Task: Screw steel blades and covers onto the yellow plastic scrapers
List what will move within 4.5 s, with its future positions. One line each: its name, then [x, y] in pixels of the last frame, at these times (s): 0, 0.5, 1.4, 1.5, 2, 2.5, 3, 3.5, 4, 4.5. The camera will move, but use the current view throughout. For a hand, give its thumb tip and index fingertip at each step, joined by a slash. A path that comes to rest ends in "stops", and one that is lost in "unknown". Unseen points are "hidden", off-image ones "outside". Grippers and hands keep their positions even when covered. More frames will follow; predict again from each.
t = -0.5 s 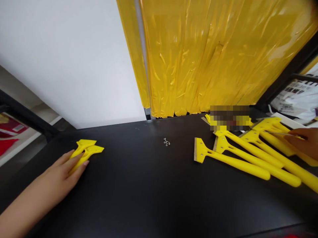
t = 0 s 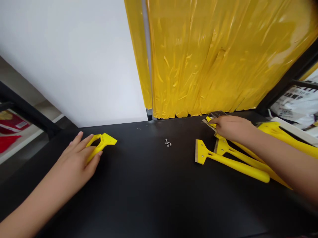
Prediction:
yellow plastic scraper handle: [94, 158] [116, 151] [148, 178] [145, 182] [142, 184] [141, 186] [140, 188] [138, 198] [139, 197] [138, 202]
steel blade: hidden [207, 127] [195, 129] [194, 129] [191, 131] [174, 139] [164, 154] [162, 163] [163, 163] [164, 166]
yellow plastic blade cover: hidden [204, 124] [179, 132] [179, 132] [179, 132] [179, 132] [179, 132] [179, 132] [183, 133] [182, 136]
small red-handled screwdriver: hidden [216, 126] [196, 128] [196, 129] [194, 128] [178, 133] [166, 146] [165, 156] [188, 141] [190, 133]

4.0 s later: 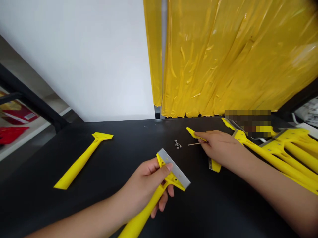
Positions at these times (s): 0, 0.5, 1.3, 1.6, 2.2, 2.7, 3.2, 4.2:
yellow plastic scraper handle: [150, 206] [149, 212] [148, 209] [144, 216] [147, 214] [146, 216] [163, 187] [148, 195]
steel blade: [175, 168] [177, 171] [173, 171] [177, 170] [178, 173] [181, 171] [174, 166] [162, 149]
yellow plastic blade cover: [196, 135] [194, 137] [178, 167] [177, 172] [179, 174] [179, 178] [173, 177] [161, 156]
small red-handled screwdriver: [200, 143] [202, 135] [187, 160] [185, 163] [190, 165] [189, 164] [208, 178] [205, 156]
left hand: [175, 161]/[173, 176] [177, 166]/[175, 178] [173, 165]/[175, 174] [179, 176]/[177, 176] [177, 169]/[178, 175] [178, 172]/[176, 177] [175, 192]/[172, 199] [163, 156]/[166, 179]
right hand: [202, 140]/[195, 136] [194, 141]/[198, 138] [174, 169]/[175, 165] [172, 177]/[174, 172] [173, 180]/[180, 174] [175, 178]/[181, 175] [176, 179]/[194, 188] [181, 152]/[178, 165]

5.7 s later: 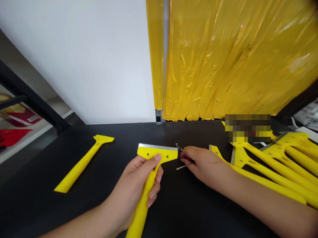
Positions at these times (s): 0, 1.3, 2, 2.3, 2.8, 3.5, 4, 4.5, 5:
yellow plastic scraper handle: [146, 194] [148, 201] [144, 197] [141, 192] stops
steel blade: [158, 147] [162, 151] [156, 146] [152, 144] stops
yellow plastic blade cover: [158, 153] [162, 160] [155, 154] [152, 150] stops
small red-handled screwdriver: [188, 165] [202, 163] [209, 155] [201, 136] [200, 138] [198, 143] [198, 143] [194, 142] [194, 142]
left hand: [162, 154]/[158, 171] [164, 160]/[165, 183] [159, 155]/[161, 177] [156, 151]/[158, 171] [156, 150]/[155, 169] stops
right hand: [186, 160]/[183, 163] [185, 165]/[189, 170] [190, 148]/[181, 158] [195, 145]/[195, 141] [196, 140]/[198, 140] [193, 146]/[196, 148] [193, 147]/[196, 147] [192, 145]/[192, 145] [190, 144]/[191, 145]

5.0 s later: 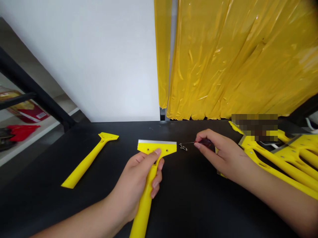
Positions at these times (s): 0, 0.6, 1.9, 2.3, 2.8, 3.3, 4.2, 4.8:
yellow plastic scraper handle: [147, 193] [147, 193] [148, 194] [150, 196] [151, 202] stops
steel blade: [158, 142] [158, 142] [159, 143] [162, 145] [166, 150] [167, 151] [167, 153] [168, 154]
yellow plastic blade cover: [157, 147] [157, 148] [158, 148] [161, 151] [165, 155] [166, 156] [166, 159] [167, 160]
small red-handled screwdriver: [201, 142] [206, 147] [209, 155] [209, 155] [213, 159] [208, 163] [205, 169] [203, 165]
small steel screw: hidden [184, 151] [191, 166] [192, 167] [178, 159] [176, 161] [176, 164] [177, 164]
left hand: [163, 151]/[160, 168] [163, 150]/[161, 167] [163, 150]/[161, 167] [166, 152]/[164, 170] [168, 156]/[167, 177] [170, 158]/[168, 178] [172, 161]/[168, 181] [172, 161]/[168, 181]
right hand: [197, 144]/[198, 145] [204, 148]/[204, 149] [207, 159]/[208, 160] [207, 159]/[209, 161] [211, 162]/[213, 160] [207, 168]/[206, 165] [206, 172]/[213, 179] [207, 169]/[203, 167]

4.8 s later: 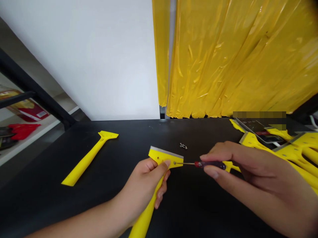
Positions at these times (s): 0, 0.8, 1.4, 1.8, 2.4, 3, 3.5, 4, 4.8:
yellow plastic scraper handle: [151, 200] [151, 201] [151, 201] [151, 201] [144, 199] [140, 179] [138, 155] [144, 175] [144, 180]
steel blade: [167, 152] [167, 152] [168, 153] [168, 152] [159, 142] [152, 138] [149, 127] [160, 134] [164, 136]
yellow plastic blade cover: [166, 158] [166, 158] [166, 159] [166, 158] [158, 148] [151, 145] [148, 133] [159, 140] [162, 142]
small red-handled screwdriver: [202, 164] [198, 168] [207, 160] [204, 165] [205, 164] [193, 161] [199, 140] [204, 163] [200, 163]
small steel screw: [175, 163] [175, 163] [177, 164] [176, 163] [169, 152] [162, 144] [165, 144] [168, 144] [170, 146]
left hand: [171, 159]/[167, 179] [172, 160]/[166, 180] [172, 161]/[166, 181] [172, 160]/[166, 181] [167, 151]/[159, 174] [160, 151]/[152, 186] [154, 140]/[149, 154] [161, 140]/[162, 143] [164, 143]/[163, 149]
right hand: [206, 168]/[201, 166] [206, 173]/[198, 170] [211, 160]/[209, 163] [205, 168]/[214, 179] [205, 167]/[209, 168] [198, 169]/[194, 170] [201, 150]/[197, 155] [205, 156]/[186, 146] [204, 158]/[188, 152]

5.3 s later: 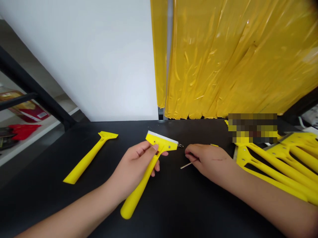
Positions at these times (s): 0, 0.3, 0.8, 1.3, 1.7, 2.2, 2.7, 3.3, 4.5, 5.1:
yellow plastic scraper handle: [146, 178] [149, 186] [159, 198] [158, 198] [156, 195] [145, 170] [146, 174] stops
steel blade: [163, 138] [175, 147] [190, 165] [192, 166] [189, 162] [158, 132] [162, 135] stops
yellow plastic blade cover: [161, 143] [173, 153] [187, 172] [188, 172] [185, 168] [157, 137] [161, 140] stops
small red-handled screwdriver: [191, 163] [198, 150] [210, 149] [209, 149] [207, 149] [202, 132] [196, 134] [196, 134] [193, 146] [193, 148]
small steel screw: [169, 147] [181, 159] [194, 181] [194, 182] [192, 177] [165, 140] [168, 144] stops
small steel screw: hidden hidden hidden hidden hidden hidden [179, 142] [178, 142] [173, 161] [175, 165]
left hand: [162, 144]/[165, 154] [169, 152]/[175, 166] [179, 169]/[182, 179] [180, 167]/[179, 163] [178, 165]/[177, 164] [153, 137]/[151, 143] [155, 140]/[154, 147] stops
right hand: [190, 155]/[188, 159] [186, 150]/[186, 156] [185, 158]/[181, 166] [187, 157]/[181, 170] [187, 156]/[181, 166] [197, 136]/[197, 130] [193, 134]/[193, 134] [193, 135]/[193, 133] [191, 146]/[192, 145] [190, 147]/[192, 147]

